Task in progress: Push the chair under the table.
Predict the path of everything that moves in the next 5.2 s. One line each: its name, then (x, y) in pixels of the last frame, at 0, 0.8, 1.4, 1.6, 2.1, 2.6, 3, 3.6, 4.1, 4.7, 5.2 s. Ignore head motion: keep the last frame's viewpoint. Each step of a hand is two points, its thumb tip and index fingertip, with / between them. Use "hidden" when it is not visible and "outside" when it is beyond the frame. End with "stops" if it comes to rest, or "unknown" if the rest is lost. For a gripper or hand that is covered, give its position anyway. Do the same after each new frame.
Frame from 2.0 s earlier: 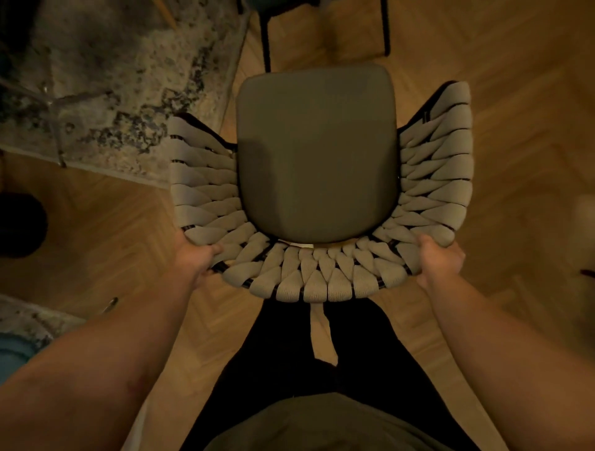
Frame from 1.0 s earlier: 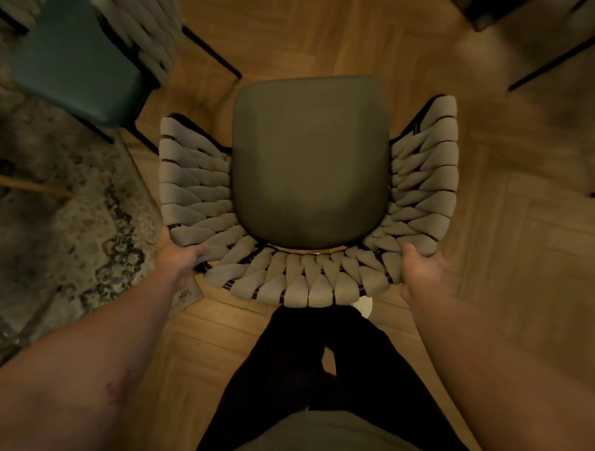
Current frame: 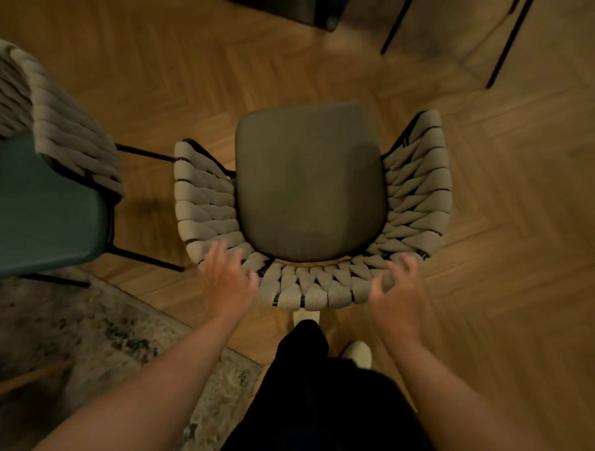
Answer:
woven chair with gray seat: (312, 205) (304, 181) (278, 117) (275, 99) (272, 38) outside outside outside outside outside outside
left hand: (252, 268)/(243, 252) (276, 242)/(261, 252) (239, 148)/(224, 164) (232, 124)/(216, 140) (224, 47)/(209, 62) outside outside outside outside outside outside
right hand: (376, 275)/(380, 266) (315, 239)/(338, 255) (276, 149)/(297, 166) (270, 128)/(290, 146) (259, 51)/(273, 61) outside/(244, 2) outside outside outside outside outside

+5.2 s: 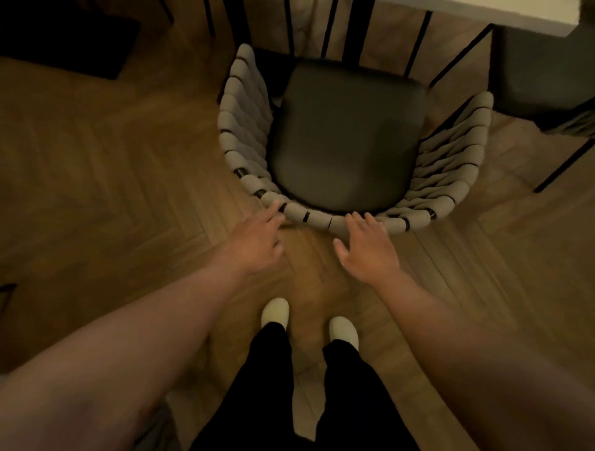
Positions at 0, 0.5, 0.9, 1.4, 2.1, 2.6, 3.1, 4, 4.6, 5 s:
woven chair with teal seat: outside outside outside outside outside outside (114, 445) (117, 445) (140, 407) (154, 382)
left hand: (283, 240)/(285, 211) (248, 373)/(249, 360) outside/(192, 438) outside outside outside outside (58, 421)/(95, 431) (36, 354)/(75, 355) (23, 310)/(62, 304)
right hand: (335, 236)/(347, 212) (336, 310)/(335, 300) (261, 360)/(268, 344) (121, 413)/(140, 393) outside/(21, 349) outside outside outside outside outside

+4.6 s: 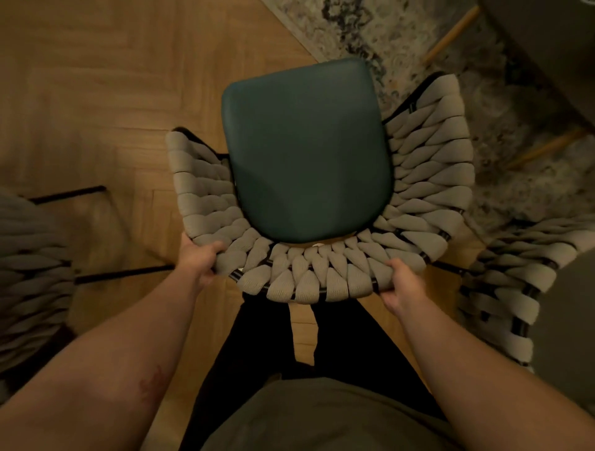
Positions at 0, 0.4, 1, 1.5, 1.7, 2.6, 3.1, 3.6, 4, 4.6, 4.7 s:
woven chair with teal seat: (316, 179) (293, 199) (256, 226) (241, 229) (240, 229) (232, 210) (254, 206) (268, 239) (262, 274) (267, 328) (268, 330)
left hand: (230, 244)/(208, 225) (226, 290)/(200, 276) (226, 340)/(196, 338) (252, 344)/(222, 352) (257, 342)/(230, 350) (270, 308)/(244, 324) (322, 289)/(301, 314) (355, 310)/(341, 334) (360, 328)/(355, 356) (371, 354)/(362, 377) (361, 314)/(356, 317)
right hand: (382, 259)/(384, 258) (376, 266)/(386, 261) (358, 248)/(361, 245) (340, 211)/(343, 205) (337, 203)/(339, 198) (329, 166)/(331, 164) (339, 139)/(341, 139) (337, 156)/(337, 151) (308, 182)/(305, 180) (280, 226)/(298, 207) (280, 227)/(288, 200)

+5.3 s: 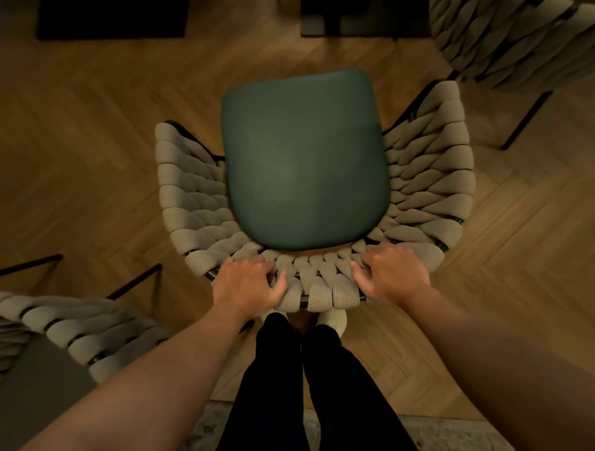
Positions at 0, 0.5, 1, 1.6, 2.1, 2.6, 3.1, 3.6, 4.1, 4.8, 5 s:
woven chair with teal seat: (310, 186) (303, 142) (295, 86) (309, 20) outside outside outside outside outside hidden hidden
left hand: (285, 271)/(267, 284) (254, 217)/(254, 224) (242, 141)/(240, 151) (259, 55)/(255, 71) outside/(270, 16) outside/(270, 10) (246, 71)/(251, 73) (158, 222)/(168, 220) (121, 318)/(128, 309) (99, 307)/(103, 297) (112, 331)/(121, 320)
right hand: (353, 261)/(375, 275) (337, 203)/(359, 219) (323, 126)/(341, 150) (340, 49)/(357, 67) outside/(370, 8) outside/(366, 8) (309, 28)/(310, 24) (230, 113)/(240, 125) (127, 179)/(144, 181) (43, 171)/(65, 173) (25, 202)/(47, 198)

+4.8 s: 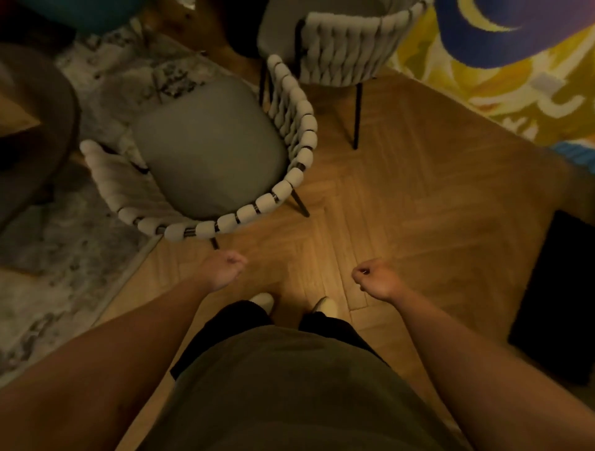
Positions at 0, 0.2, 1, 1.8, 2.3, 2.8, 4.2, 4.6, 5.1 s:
woven chair with gray seat: (212, 158) (212, 158) (212, 148) (215, 155) (210, 175) (234, 195) (321, 233) (324, 232) (313, 227)
left hand: (240, 262)/(247, 265) (221, 262)/(227, 265) (174, 220)/(167, 227) (181, 236)/(174, 239) (160, 253)/(153, 251) (172, 269)/(161, 263) (229, 217)/(228, 205) (240, 199)/(242, 187) (247, 173)/(253, 164)
right hand: (355, 272)/(353, 276) (341, 246)/(343, 252) (292, 160)/(298, 165) (295, 177)/(295, 179) (287, 207)/(291, 209) (303, 240)/(315, 239) (317, 321)/(324, 327) (303, 317)/(308, 329) (265, 297)/(270, 308)

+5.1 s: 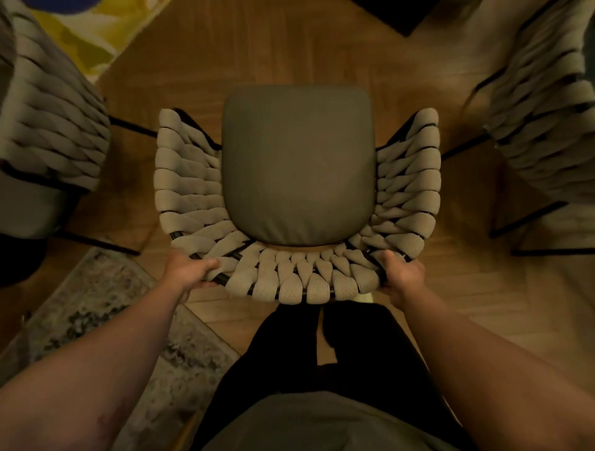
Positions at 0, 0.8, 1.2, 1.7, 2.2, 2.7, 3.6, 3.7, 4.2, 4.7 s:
woven chair with gray seat: (298, 191) (285, 172) (256, 152) (260, 157) (271, 129) (294, 65) outside outside outside outside
left hand: (221, 264)/(209, 256) (188, 206)/(163, 187) (175, 175)/(178, 165) (207, 195)/(189, 197) (208, 160)/(194, 160) (227, 90)/(215, 87) outside outside outside outside
right hand: (376, 253)/(385, 250) (341, 248)/(351, 255) (268, 252)/(276, 249) (267, 229)/(275, 245) (277, 198)/(282, 214) (295, 133)/(298, 151) (350, 10)/(352, 29) (357, 4)/(357, 25) outside outside/(385, 0)

